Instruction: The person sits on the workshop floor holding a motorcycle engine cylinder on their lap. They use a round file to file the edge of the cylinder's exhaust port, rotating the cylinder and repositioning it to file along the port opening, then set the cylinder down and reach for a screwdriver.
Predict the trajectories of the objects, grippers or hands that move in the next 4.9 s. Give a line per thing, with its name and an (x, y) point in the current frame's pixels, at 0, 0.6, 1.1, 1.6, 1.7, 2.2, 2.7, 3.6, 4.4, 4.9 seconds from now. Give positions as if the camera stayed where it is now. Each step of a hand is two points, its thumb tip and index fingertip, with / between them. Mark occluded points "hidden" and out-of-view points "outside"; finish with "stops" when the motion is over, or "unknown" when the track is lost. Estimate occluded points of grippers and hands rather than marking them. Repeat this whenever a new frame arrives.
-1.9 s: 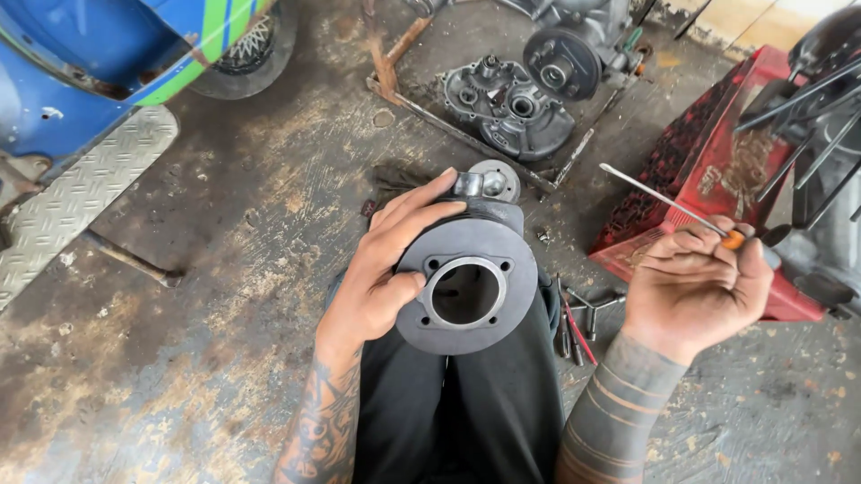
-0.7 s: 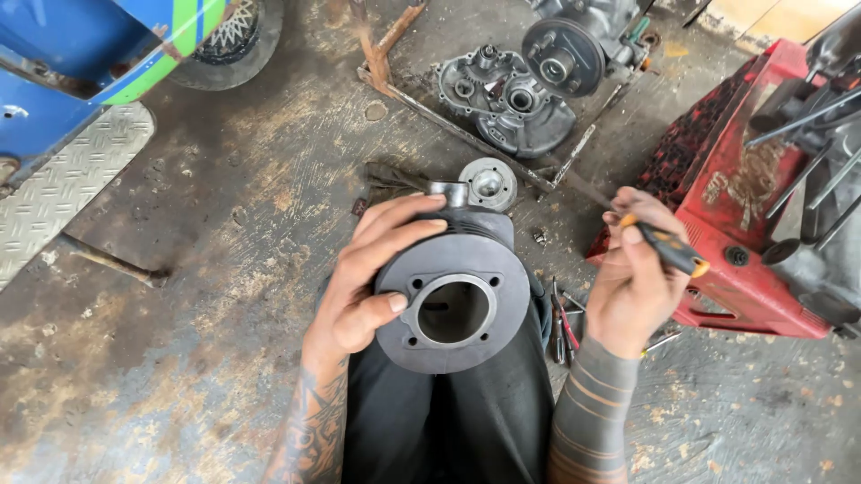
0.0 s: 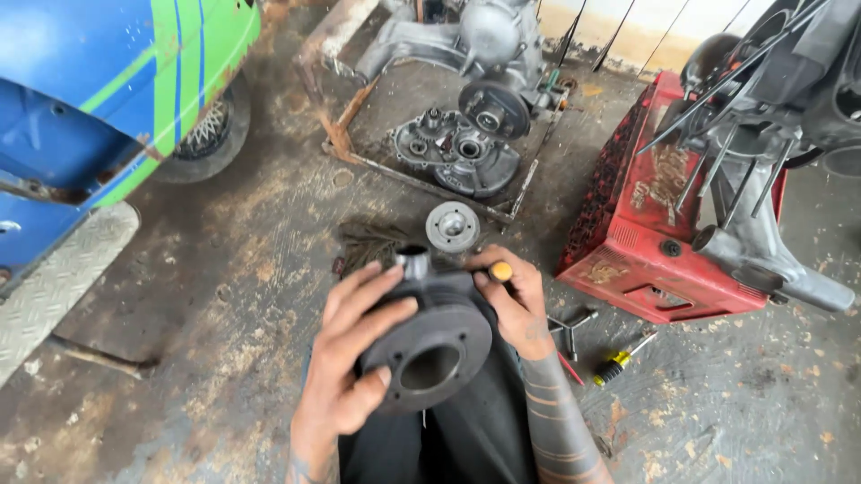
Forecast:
dark finned engine cylinder: (428, 339) (422, 352) (427, 343) (406, 308) (406, 301) (403, 297) (425, 301) (421, 312) (431, 297) (427, 284)
round file with orange and dark handle: (495, 273) (494, 293) (497, 300) (493, 283) (489, 283) (490, 288) (505, 312) (562, 313) (562, 290) (550, 331)
left hand: (394, 375)/(416, 306) (401, 418)/(368, 349) (410, 396)/(388, 307) (365, 292)/(407, 237) (350, 277)/(408, 228) (414, 328)/(368, 205) (433, 343)/(417, 244) (446, 349)/(437, 283) (445, 325)/(444, 279) (442, 313)/(443, 246)
right hand: (478, 281)/(465, 272) (474, 303)/(465, 287) (475, 308)/(473, 298) (469, 285)/(471, 284) (464, 288)/(470, 284) (468, 296)/(466, 265) (474, 327)/(483, 289) (583, 392)/(607, 372) (561, 394)/(575, 348) (555, 361)/(562, 347)

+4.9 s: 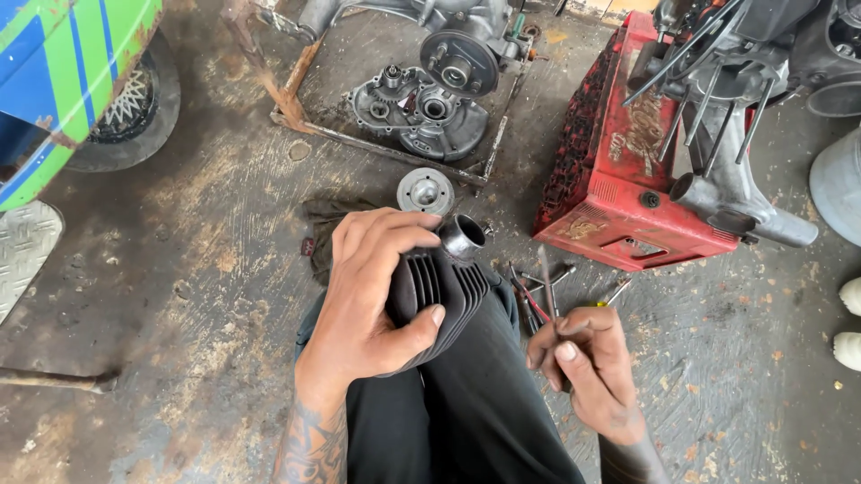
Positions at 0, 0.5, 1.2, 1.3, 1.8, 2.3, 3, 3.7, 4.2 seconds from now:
dark finned engine cylinder: (424, 289) (423, 274) (420, 265) (419, 265) (418, 271) (435, 267) (437, 269) (439, 288) (435, 283)
round file with orange and dark handle: (556, 316) (540, 307) (540, 322) (539, 322) (534, 319) (544, 321) (561, 305) (549, 304) (561, 327)
left hand: (445, 322)/(437, 243) (452, 320)/(459, 218) (475, 296)/(462, 212) (479, 293)/(461, 211) (487, 285)/(468, 217) (490, 307)/(459, 219) (486, 311)/(445, 232) (491, 332)/(443, 253) (488, 324)/(464, 282)
right hand: (564, 347)/(569, 332) (552, 330)/(523, 288) (557, 364)/(520, 303) (549, 369)/(522, 304) (547, 372)/(511, 298) (562, 371)/(525, 300) (601, 343)/(536, 280) (574, 339)/(513, 274) (561, 354)/(532, 294)

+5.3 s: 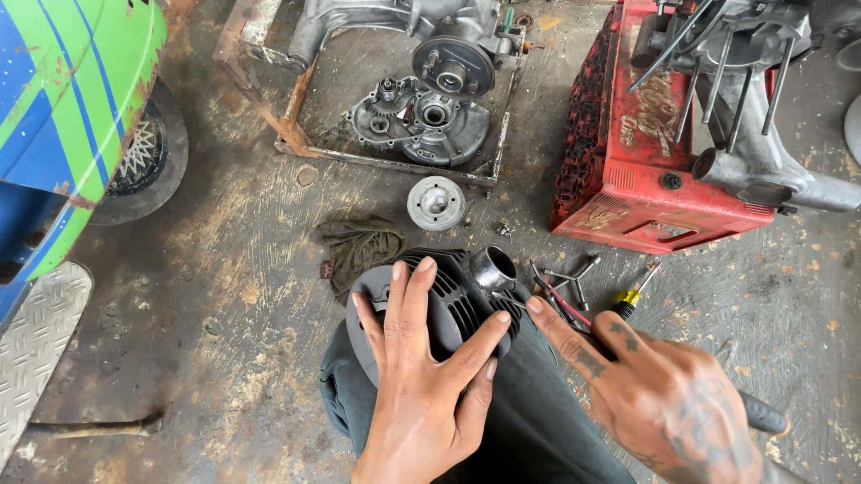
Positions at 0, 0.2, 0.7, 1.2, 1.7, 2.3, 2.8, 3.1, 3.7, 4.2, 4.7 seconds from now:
round file with orange and dark handle: (632, 358) (616, 348) (636, 343) (603, 337) (616, 346) (631, 357) (628, 347) (620, 345) (633, 345) (604, 340) (532, 278)
left hand: (487, 367)/(503, 319) (485, 362)/(498, 319) (488, 365)/(501, 323) (483, 363)/(500, 320) (483, 371)/(505, 311) (483, 376)/(508, 313) (484, 372)/(507, 304) (483, 371)/(504, 305) (486, 374)/(507, 308) (484, 374)/(497, 306) (491, 375)/(437, 290)
right hand: (593, 370)/(541, 301) (581, 359)/(527, 301) (591, 369)/(536, 305) (582, 354)/(524, 298) (584, 362)/(525, 300) (595, 368)/(534, 304) (592, 359)/(528, 291) (582, 356)/(525, 294) (592, 352)/(531, 288) (574, 353)/(516, 296) (511, 329)/(505, 264)

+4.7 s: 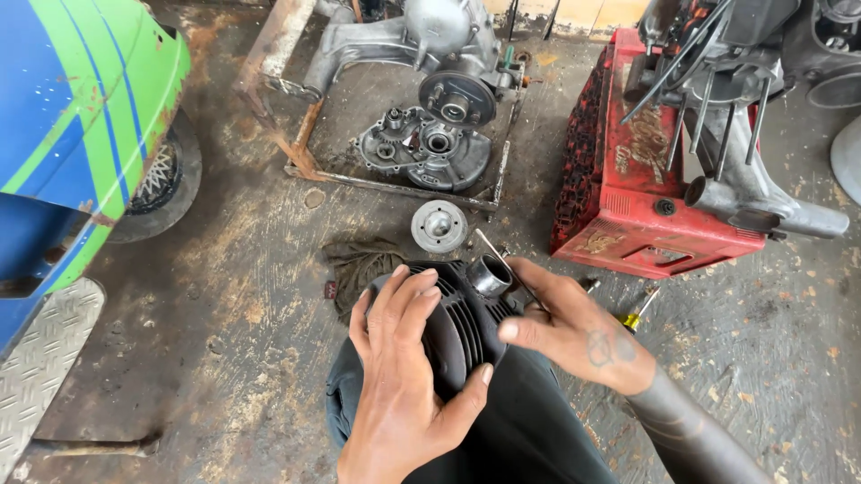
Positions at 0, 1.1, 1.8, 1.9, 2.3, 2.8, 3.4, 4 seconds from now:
dark finned engine cylinder: (448, 323) (469, 341) (456, 349) (455, 350) (448, 360) (444, 360) (440, 347) (432, 332)
round file with orange and dark handle: (525, 285) (550, 263) (517, 285) (513, 286) (478, 303) (461, 299) (496, 311) (541, 316)
left hand: (485, 373)/(436, 288) (447, 359)/(437, 268) (466, 406)/(410, 310) (467, 404)/(408, 309) (467, 422)/(403, 323) (457, 411)/(398, 326) (472, 399)/(418, 302) (491, 350)/(420, 302)
right hand: (505, 332)/(500, 273) (519, 335)/(499, 268) (510, 348)/(458, 294) (511, 348)/(458, 293) (501, 366)/(434, 314) (484, 359)/(422, 311) (484, 334)/(439, 297) (511, 324)/(494, 302)

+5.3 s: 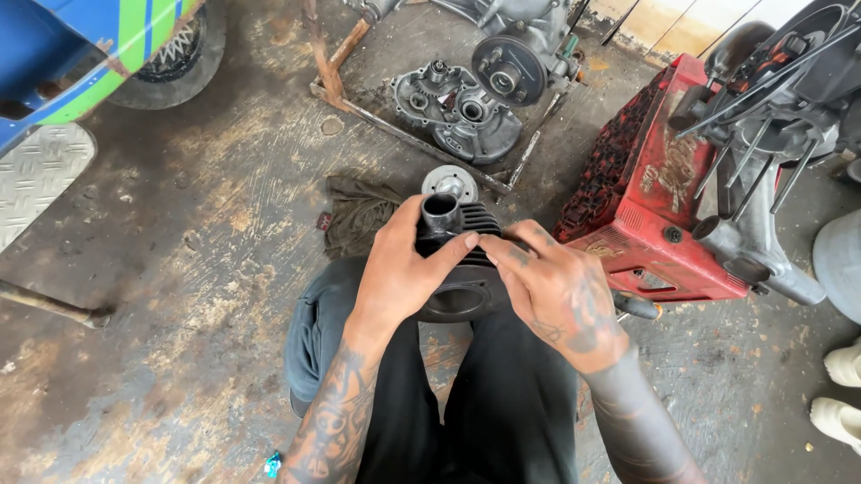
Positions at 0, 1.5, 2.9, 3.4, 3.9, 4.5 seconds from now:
dark finned engine cylinder: (453, 255) (456, 232) (452, 225) (451, 228) (451, 234) (445, 230)
left hand: (477, 238)/(447, 201) (481, 252)/(456, 202) (483, 247)/(450, 198) (474, 243)/(450, 203) (476, 253)/(448, 206) (471, 258)/(445, 204)
right hand: (505, 247)/(470, 240) (517, 257)/(503, 240) (511, 255)/(501, 237) (513, 253)/(500, 231) (514, 264)/(498, 244) (508, 271)/(493, 250)

